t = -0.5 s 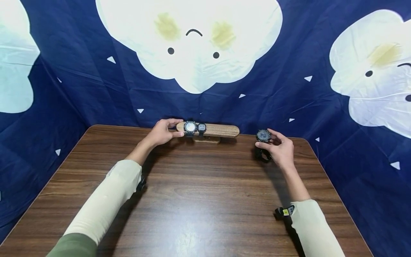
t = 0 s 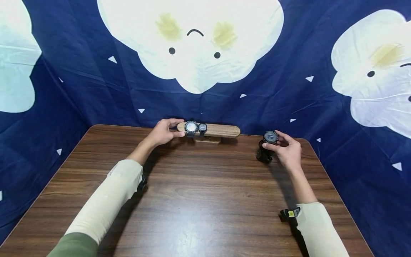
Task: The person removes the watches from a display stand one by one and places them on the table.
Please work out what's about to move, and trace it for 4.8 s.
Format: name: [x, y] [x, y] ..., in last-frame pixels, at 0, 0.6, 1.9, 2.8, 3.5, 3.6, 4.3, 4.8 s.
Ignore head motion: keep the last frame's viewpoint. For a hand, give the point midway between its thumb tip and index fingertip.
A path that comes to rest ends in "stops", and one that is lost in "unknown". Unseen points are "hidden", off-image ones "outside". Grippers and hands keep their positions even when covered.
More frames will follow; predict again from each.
black round sports watch: [270, 137] [278, 140] [287, 144] [292, 148] [291, 150] [290, 150] [287, 152] [287, 152]
right hand: [266, 137] [273, 139] [283, 145] [289, 150] [288, 152] [287, 152] stops

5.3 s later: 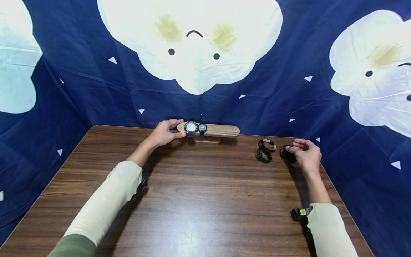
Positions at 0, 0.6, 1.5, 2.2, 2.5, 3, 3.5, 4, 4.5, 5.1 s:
right hand: [286, 144] [279, 140] [260, 135] [246, 134] [240, 133] [232, 131] [229, 130] stops

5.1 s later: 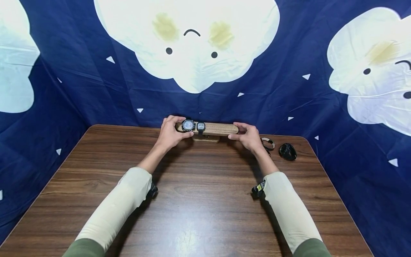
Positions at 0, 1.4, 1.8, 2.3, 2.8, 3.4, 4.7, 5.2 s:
black round sports watch: [187, 126] [180, 125] [179, 125] [176, 125] [172, 125] [171, 126] [162, 133] [161, 138]
left hand: [183, 126] [175, 125] [174, 125] [171, 124] [168, 125] [166, 127] [157, 134] [155, 138]

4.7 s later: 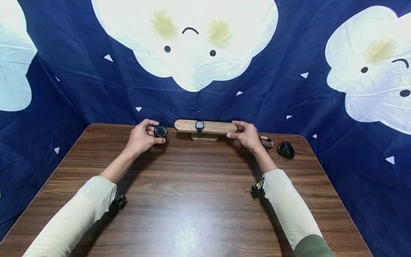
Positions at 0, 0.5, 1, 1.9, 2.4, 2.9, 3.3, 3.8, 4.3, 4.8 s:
black round sports watch: [161, 132] [160, 136] [162, 142] [164, 147] [166, 146] [159, 149] stops
left hand: [156, 133] [154, 137] [155, 141] [159, 145] [158, 144] [158, 141] [157, 137] [158, 131] [163, 128] [168, 127]

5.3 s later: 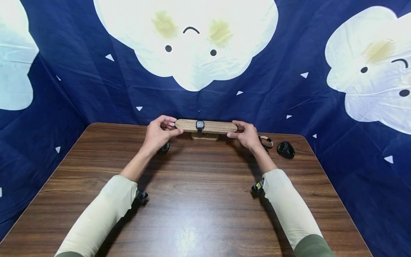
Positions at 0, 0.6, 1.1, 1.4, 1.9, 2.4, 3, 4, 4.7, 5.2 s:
left hand: [173, 125] [177, 126] [181, 125] [183, 125] [186, 125] [190, 124] [193, 126] stops

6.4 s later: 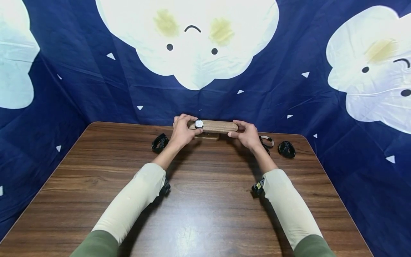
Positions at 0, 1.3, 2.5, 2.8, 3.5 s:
small black square watch: [198, 124] [193, 123] [188, 122] [186, 122] [184, 121]
left hand: [194, 125] [188, 123] [182, 123] [181, 122] [179, 122]

